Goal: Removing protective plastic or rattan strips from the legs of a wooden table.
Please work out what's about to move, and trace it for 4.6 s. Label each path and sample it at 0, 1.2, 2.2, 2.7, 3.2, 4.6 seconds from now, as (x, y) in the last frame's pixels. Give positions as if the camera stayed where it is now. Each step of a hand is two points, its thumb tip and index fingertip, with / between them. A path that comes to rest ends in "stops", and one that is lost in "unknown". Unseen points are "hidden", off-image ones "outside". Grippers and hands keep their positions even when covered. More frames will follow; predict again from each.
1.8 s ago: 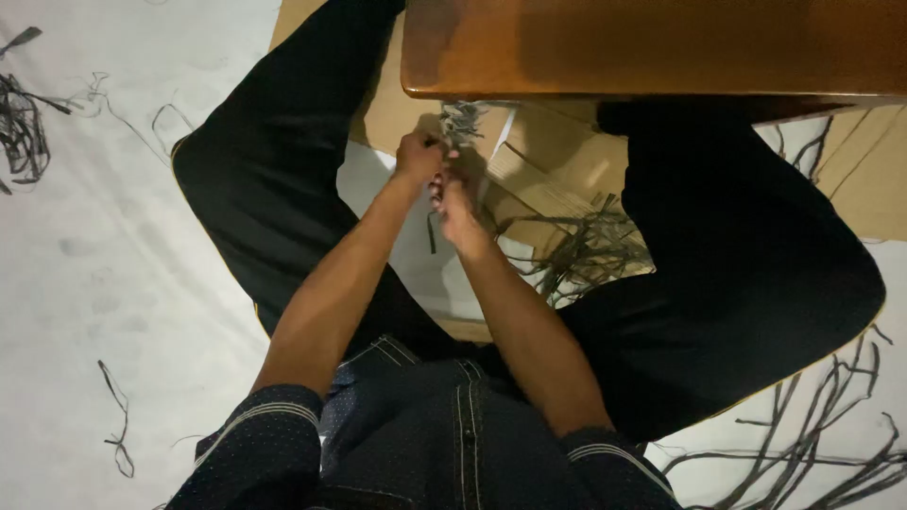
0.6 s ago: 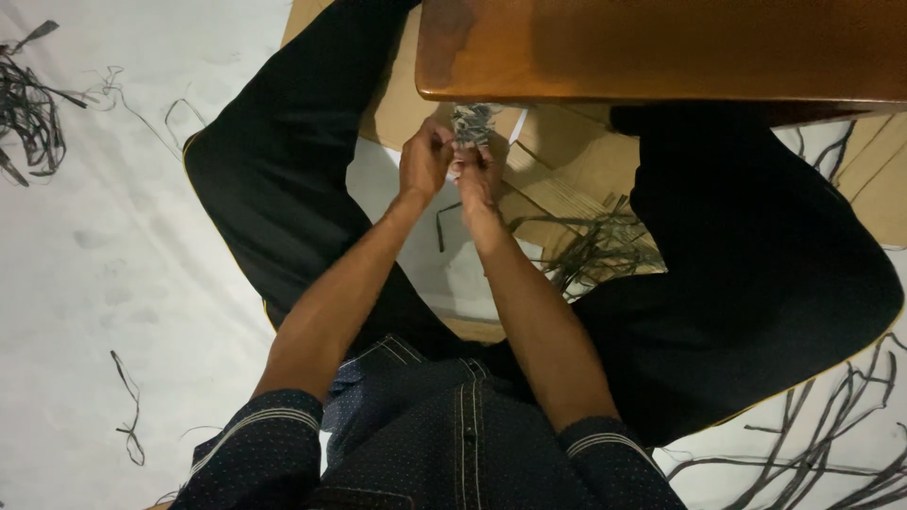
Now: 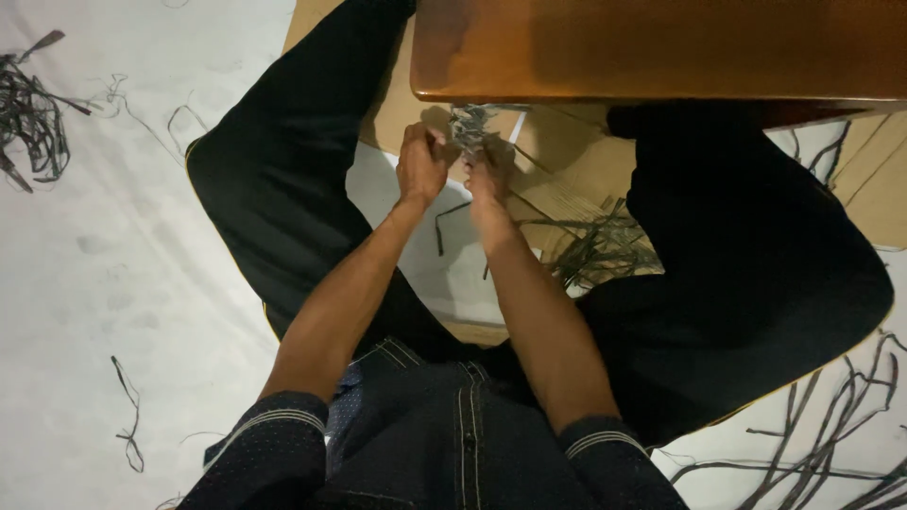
wooden table: (655, 50) (655, 50) (655, 50) (655, 50) (655, 50) (701, 31)
tangle of grey plastic strips: (598, 248) (598, 248) (598, 248) (598, 248) (615, 265) hidden
left hand: (446, 145)/(439, 138) (442, 178)/(436, 170) (422, 187)/(414, 180) (418, 189)/(413, 181) (416, 192)/(409, 182) (478, 5)/outside
right hand: (478, 149)/(468, 152) (772, 357)/(770, 345) (715, 286)/(705, 273) (655, 266)/(647, 262) (647, 306)/(651, 305) outside

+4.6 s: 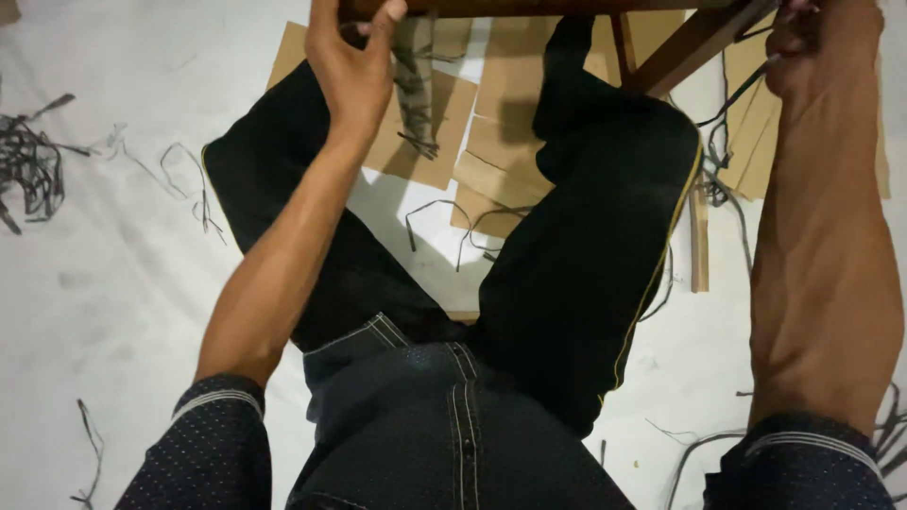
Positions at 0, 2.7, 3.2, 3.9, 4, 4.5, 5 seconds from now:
wooden table: (581, 7) outside outside stops
left hand: (399, 1)/outside (812, 73)/(779, 62) (857, 26)/(783, 35) outside outside outside outside
right hand: outside/(822, 0) (688, 170)/(700, 179) (679, 210)/(689, 223) (667, 195)/(673, 214) (660, 193)/(666, 212) (639, 211)/(643, 229) (651, 179)/(652, 194)

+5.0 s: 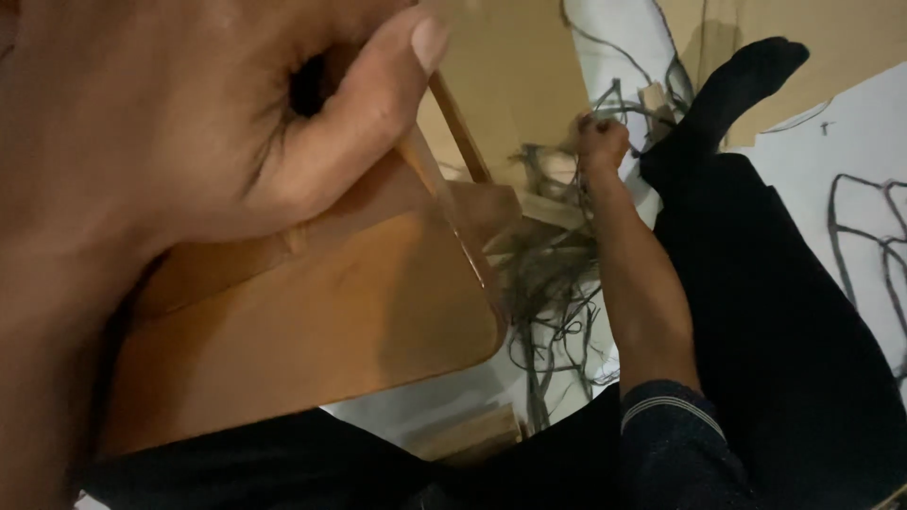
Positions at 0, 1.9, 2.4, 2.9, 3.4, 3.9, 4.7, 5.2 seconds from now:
tangle of grey plastic strips: (556, 305) (556, 305) (537, 307) (550, 306) (541, 332) (520, 317) (533, 334) (533, 334)
right hand: (584, 113)/(592, 126) (567, 188)/(582, 166) (555, 207)/(574, 179) (494, 267)/(509, 238) (499, 261)/(510, 252) (533, 267)/(535, 267) (533, 272)/(577, 256) (524, 269)/(565, 264)

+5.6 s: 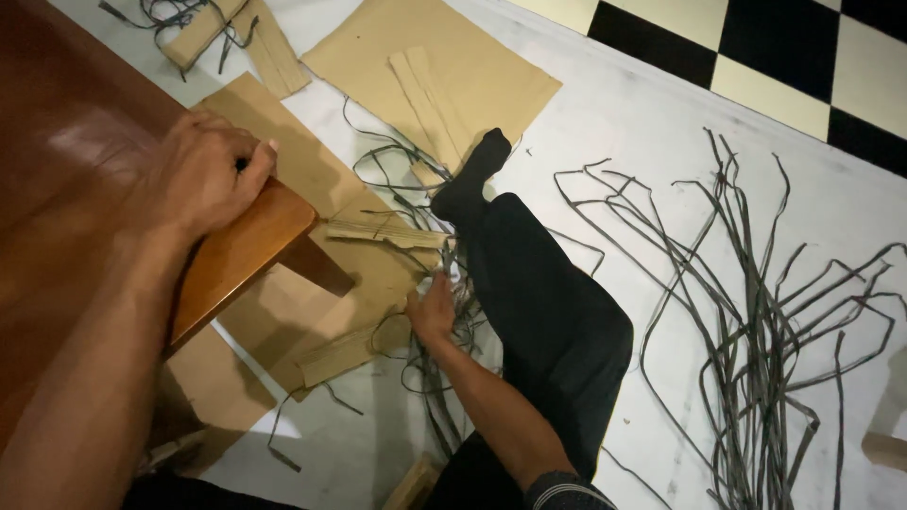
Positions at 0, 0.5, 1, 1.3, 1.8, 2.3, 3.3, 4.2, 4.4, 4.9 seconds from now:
wooden table: (78, 191) (78, 191) (78, 191) (78, 191) (78, 191) (78, 191) (77, 215) (80, 208) (27, 244) (19, 296)
tangle of grey plastic strips: (439, 340) (441, 339) (442, 336) (440, 337) (444, 334) (436, 356) (480, 302) stops
left hand: (270, 146)/(257, 157) (269, 147)/(258, 162) (272, 146)/(260, 158) (269, 146)/(263, 162) (263, 153)/(260, 146) (148, 394)/(62, 327) unknown
right hand: (412, 291)/(437, 273) (425, 290)/(441, 278) (424, 291)/(431, 292) (429, 292)/(436, 287) (434, 289)/(438, 293) (417, 229)/(412, 242) (249, 247)/(272, 226) (233, 240)/(241, 232) (222, 256)/(244, 226) (363, 240)/(381, 219)

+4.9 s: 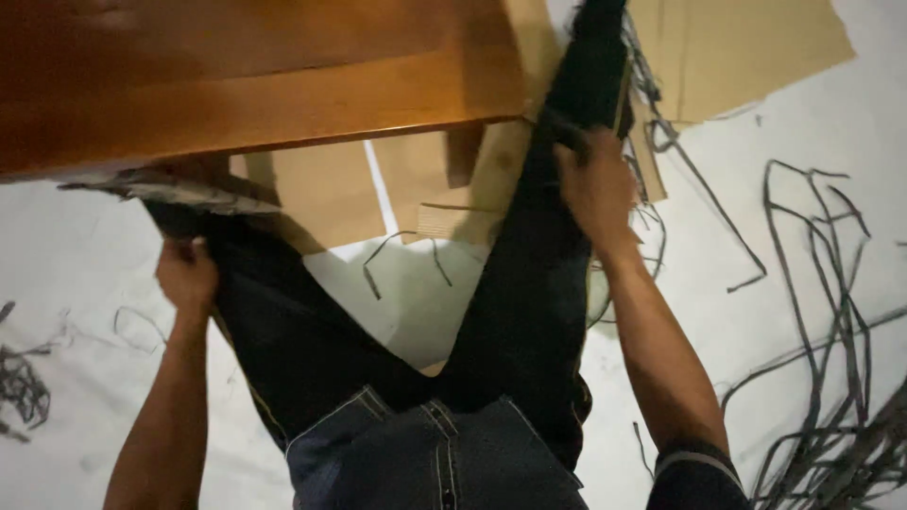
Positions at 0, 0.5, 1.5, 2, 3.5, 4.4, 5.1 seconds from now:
wide creased cardboard strip: (465, 224) (465, 224) (465, 224) (465, 224) (465, 224) (465, 224) (649, 295)
tangle of grey plastic strips: (641, 234) (641, 234) (641, 234) (634, 259) (646, 285) (645, 319) (645, 319)
narrow cardboard strip: (571, 161) (571, 161) (571, 161) (632, 225) (633, 242) stops
right hand: (561, 145)/(587, 135) (580, 111)/(588, 114) (596, 235)/(616, 212) (594, 266)/(611, 241) (578, 245)/(584, 241) (581, 246)/(584, 235) (579, 254)/(582, 244)

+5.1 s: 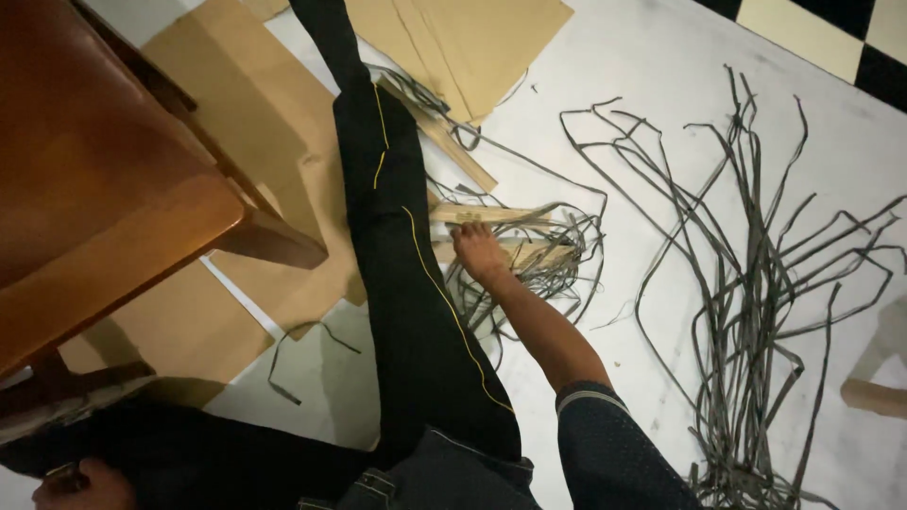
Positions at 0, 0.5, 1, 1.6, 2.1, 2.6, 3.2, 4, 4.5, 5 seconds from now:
wide creased cardboard strip: (513, 255) (517, 215) (478, 303) (333, 347) hidden hidden (253, 404) (291, 278) (279, 263) (283, 249)
tangle of grey plastic strips: (546, 269) (544, 271) (596, 251) (575, 253) (561, 250) (529, 259) (484, 236) (338, 352) stops
left hand: (81, 463)/(66, 468) (339, 322)/(329, 314) (474, 320)/(481, 291) (433, 352)/(425, 334) unknown
right hand: (457, 243)/(456, 232) (537, 207)/(538, 203) (465, 285)/(457, 281) (528, 262)/(527, 254) (521, 247)/(529, 232) (558, 244)/(578, 238) (515, 181)/(533, 157) (370, 232)/(368, 203) (314, 271)/(311, 236) (322, 277)/(323, 242)

